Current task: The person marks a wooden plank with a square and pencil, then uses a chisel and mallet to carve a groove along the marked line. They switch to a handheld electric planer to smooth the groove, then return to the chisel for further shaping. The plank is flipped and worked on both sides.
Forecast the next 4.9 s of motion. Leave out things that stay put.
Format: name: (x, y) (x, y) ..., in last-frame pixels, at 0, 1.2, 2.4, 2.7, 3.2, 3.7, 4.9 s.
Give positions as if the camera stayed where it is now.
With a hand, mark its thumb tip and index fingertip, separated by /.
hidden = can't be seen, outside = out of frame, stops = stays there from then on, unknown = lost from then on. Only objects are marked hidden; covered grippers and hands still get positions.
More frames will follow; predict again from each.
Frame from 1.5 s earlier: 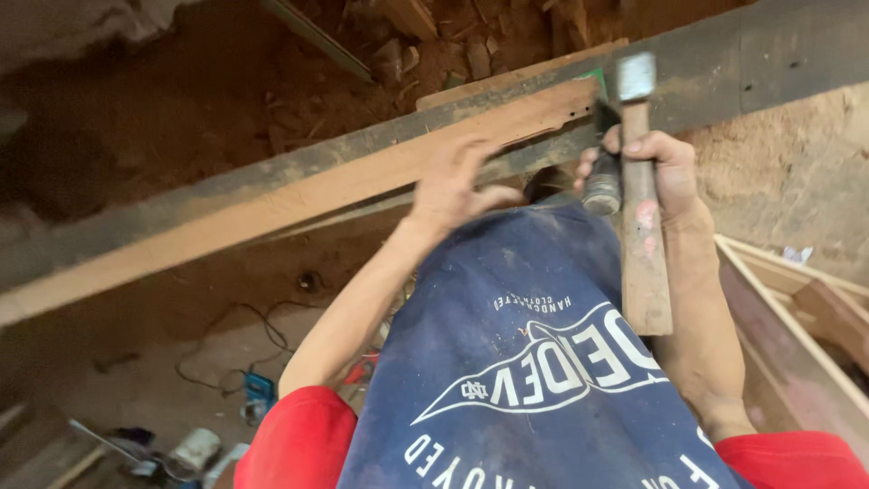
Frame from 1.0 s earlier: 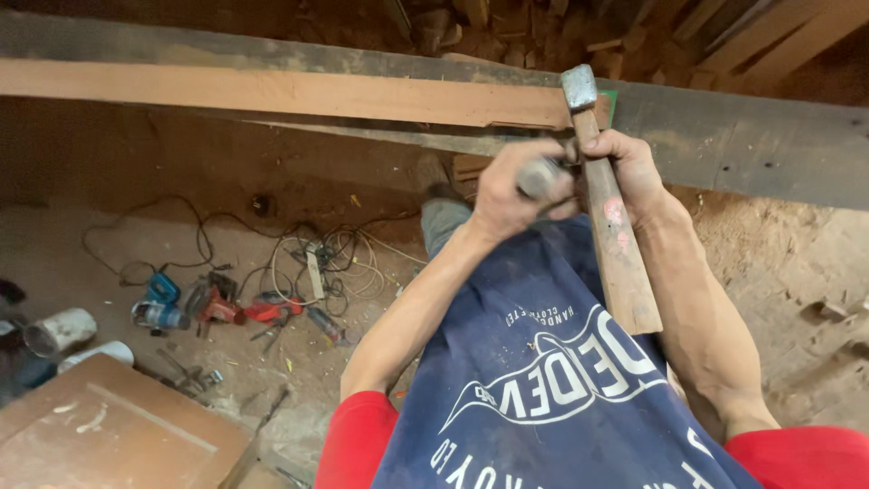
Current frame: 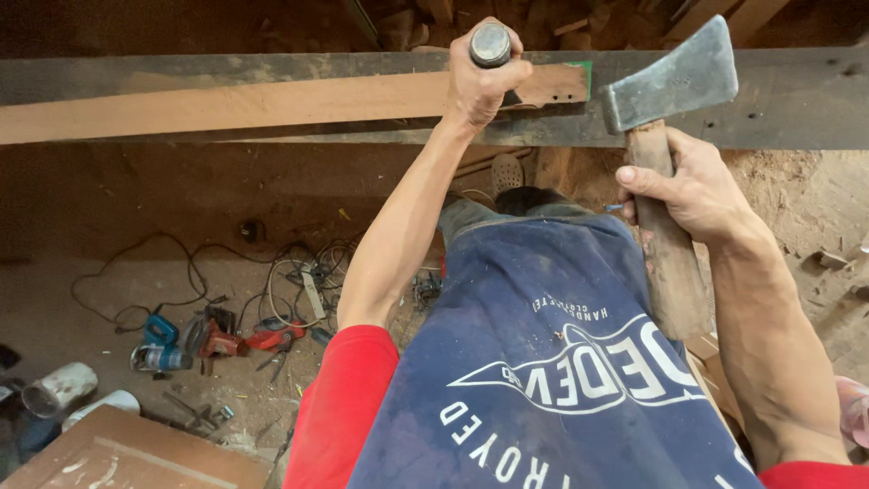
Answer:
long wooden plank: (292, 103) (292, 103) (292, 103) (273, 93) (230, 86) (244, 78) (266, 89)
hatchet with wooden handle: (660, 170) (606, 116) (700, 131) stops
wide dark chisel: (496, 61) (482, 82) (578, 118) (521, 134) (506, 80) (517, 38) (579, 108)
left hand: (525, 65)/(513, 58) (520, 86)/(513, 79) (570, 152)/(552, 68) (444, 138)/(446, 60) (430, 106)/(433, 81) (431, 98)/(418, 69) (428, 118)/(427, 91)
right hand: (623, 173)/(630, 160) (561, 151)/(585, 115) (570, 127)/(581, 100) (541, 144)/(541, 120) (517, 104)/(511, 74) (526, 56)/(532, 40) (623, 82)/(625, 89)

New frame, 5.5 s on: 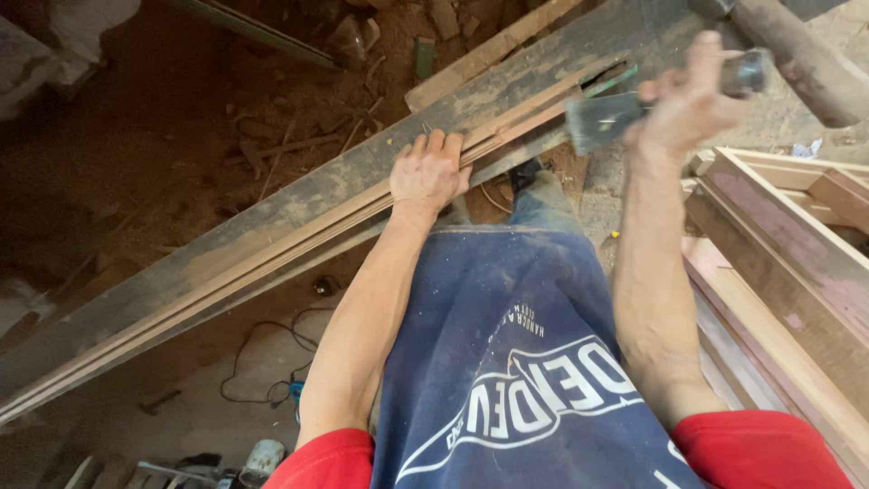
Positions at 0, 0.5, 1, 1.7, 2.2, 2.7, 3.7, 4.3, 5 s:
long wooden plank: (319, 230) (327, 225) (325, 230) (315, 231) (308, 236) (307, 231) (316, 237) (303, 237) (435, 148)
wide dark chisel: (665, 98) (664, 99) (574, 120) (591, 70) (631, 52) (585, 74) (623, 106) (624, 90) (646, 195)
left hand: (466, 170)/(456, 143) (465, 168)/(455, 140) (464, 167)/(455, 139) (466, 173)/(454, 146) (466, 170)/(451, 149) (467, 164)/(453, 143) (464, 167)/(450, 145) (464, 162)/(447, 141) (468, 152)/(445, 132)
right hand: (704, 39)/(699, 67) (699, 40)/(697, 62) (633, 67)/(641, 87) (657, 7)/(642, 30) (659, 5)/(647, 18) (644, 9)/(631, 24) (699, 56)/(698, 66) (674, 51)/(668, 64) (700, 229)/(668, 212)

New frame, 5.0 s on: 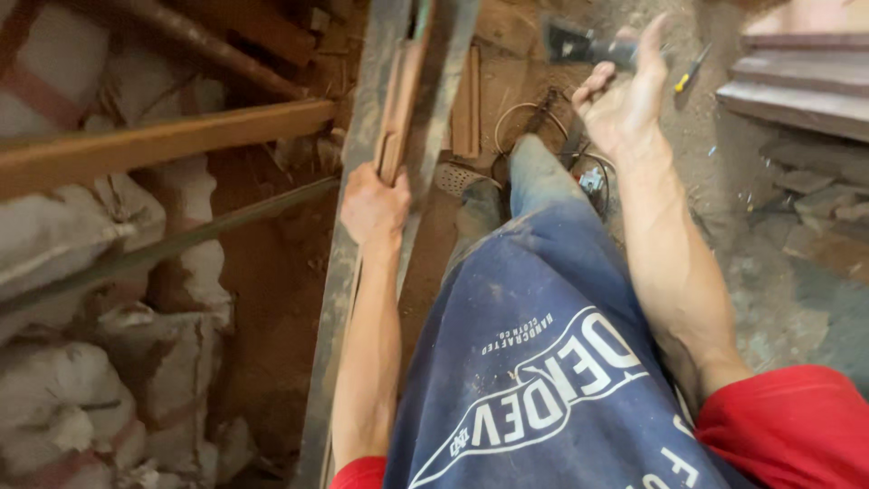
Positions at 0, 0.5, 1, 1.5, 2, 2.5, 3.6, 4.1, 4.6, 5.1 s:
long wooden plank: (377, 190) (367, 171) hidden hidden hidden hidden (374, 260) stops
wide dark chisel: (604, 48) (586, 168) (543, 169) (518, 86) stops
steel try square with red handle: hidden (583, 132) (583, 132) (583, 132) (587, 116) (619, 95) (377, 145) (328, 105) (324, 95) (323, 85)
black pen: hidden (580, 153) (580, 153) (580, 153) (578, 140) (591, 132) (493, 155) (447, 141) stops
left hand: (403, 170)/(375, 173) (418, 153)/(393, 147) (556, 202)/(548, 192) (520, 175)/(516, 171) (534, 182)/(530, 179) (544, 182)/(538, 153) (456, 185)/(432, 171) (429, 194)/(414, 138) (427, 195)/(412, 139) (426, 188)/(411, 138)
right hand: (661, 29)/(622, 45) (581, 177)/(584, 163) (543, 170)/(543, 171) (544, 148)/(553, 148) (566, 140)/(574, 144) (578, 133)/(581, 135) (463, 163)/(490, 170) (427, 152)/(451, 160) (427, 155)/(451, 162) (430, 150)/(446, 153)

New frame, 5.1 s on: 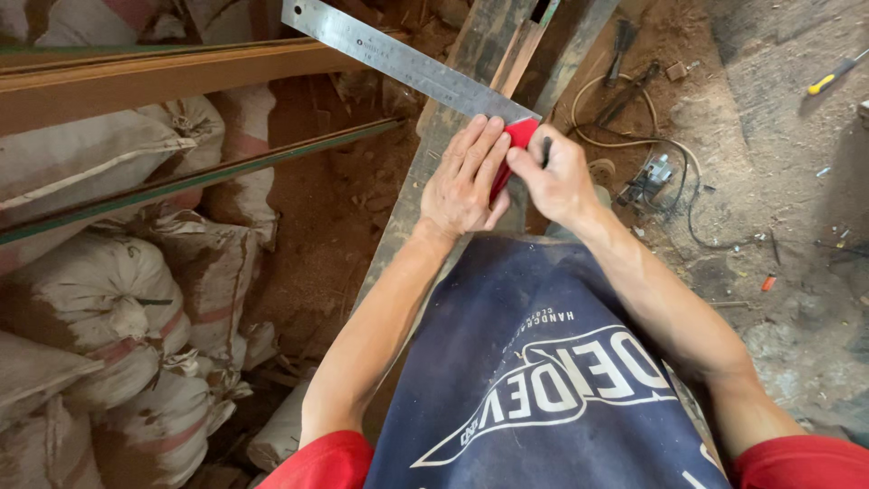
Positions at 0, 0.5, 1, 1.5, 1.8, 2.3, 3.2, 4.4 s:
steel try square with red handle: (428, 76) (452, 89) (463, 94) (451, 91) (447, 85) (442, 84) (456, 78) (426, 60)
black pen: (546, 151) (554, 100) (540, 109) (553, 112) (560, 109) (609, 89) (581, 102) (594, 75)
right hand: (519, 146)/(537, 153) (558, 96)/(560, 84) (540, 100)/(544, 96) (543, 97)/(544, 96) (548, 93)/(549, 91) (601, 84)/(605, 83) (582, 98)/(589, 90) (571, 76)/(581, 78)

